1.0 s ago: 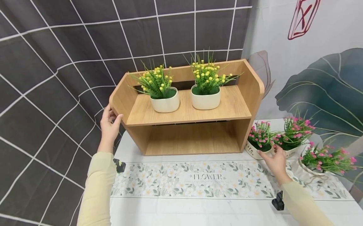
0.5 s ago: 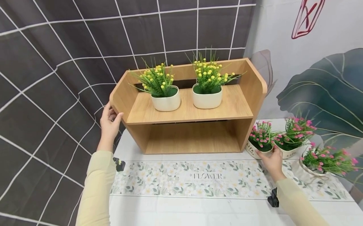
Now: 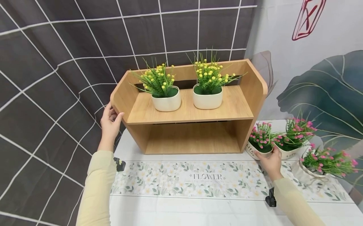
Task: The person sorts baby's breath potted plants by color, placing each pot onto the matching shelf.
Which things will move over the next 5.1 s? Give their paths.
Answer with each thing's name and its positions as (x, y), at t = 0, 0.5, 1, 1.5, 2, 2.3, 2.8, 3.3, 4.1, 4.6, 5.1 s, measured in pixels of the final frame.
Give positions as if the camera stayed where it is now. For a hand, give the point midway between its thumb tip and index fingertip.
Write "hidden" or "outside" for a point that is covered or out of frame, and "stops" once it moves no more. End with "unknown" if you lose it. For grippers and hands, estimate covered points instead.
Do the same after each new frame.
pink flowers in oval white pot: (260, 144) (261, 145) (261, 150) (262, 154) (260, 159) (256, 161) (246, 162) (235, 159) (222, 152) (219, 149) (216, 145)
right hand: (269, 149) (269, 151) (270, 155) (271, 160) (270, 166) (267, 168) (260, 166) (248, 164) (232, 156) (229, 153) (227, 150)

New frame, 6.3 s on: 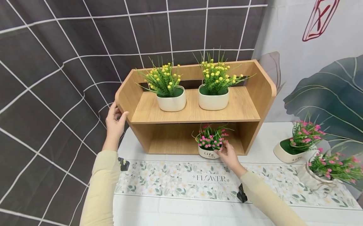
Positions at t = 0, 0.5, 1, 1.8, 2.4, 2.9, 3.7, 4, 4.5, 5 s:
pink flowers in oval white pot: (210, 143) (205, 142) (199, 140) (190, 139) (183, 138) (177, 136) (170, 135) stops
right hand: (222, 147) (217, 144) (211, 143) (201, 140) (194, 140) (188, 137) (179, 135) (178, 135) (177, 135) (180, 136)

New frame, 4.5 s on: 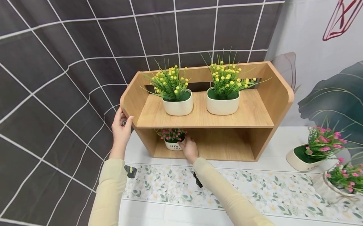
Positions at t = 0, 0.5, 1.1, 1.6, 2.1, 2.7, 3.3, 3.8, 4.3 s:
right hand: (183, 139) (186, 140) (192, 146) (200, 151) (213, 155) (231, 161) (252, 170) (280, 179) (314, 187)

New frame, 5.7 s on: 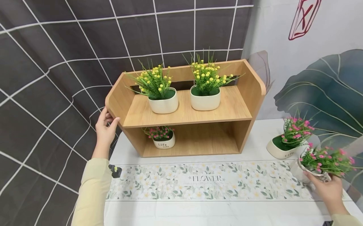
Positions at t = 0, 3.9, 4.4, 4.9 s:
pink flowers in round white pot with twine: (316, 166) hidden hidden (226, 144)

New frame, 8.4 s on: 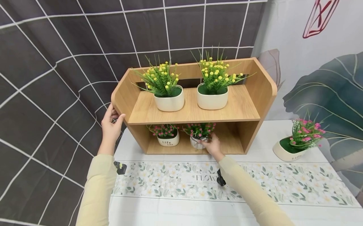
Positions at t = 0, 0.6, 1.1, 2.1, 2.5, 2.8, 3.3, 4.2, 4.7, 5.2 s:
right hand: (205, 137) (204, 136) (202, 134) (206, 142) (216, 148) (223, 155) (239, 165) (284, 163) (303, 156) (302, 146)

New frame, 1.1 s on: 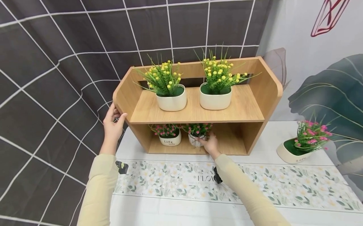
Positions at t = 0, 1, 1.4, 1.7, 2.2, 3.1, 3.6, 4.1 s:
right hand: (204, 134) (208, 142) (218, 148) (225, 155) (241, 166) (288, 166) (308, 159) (308, 149)

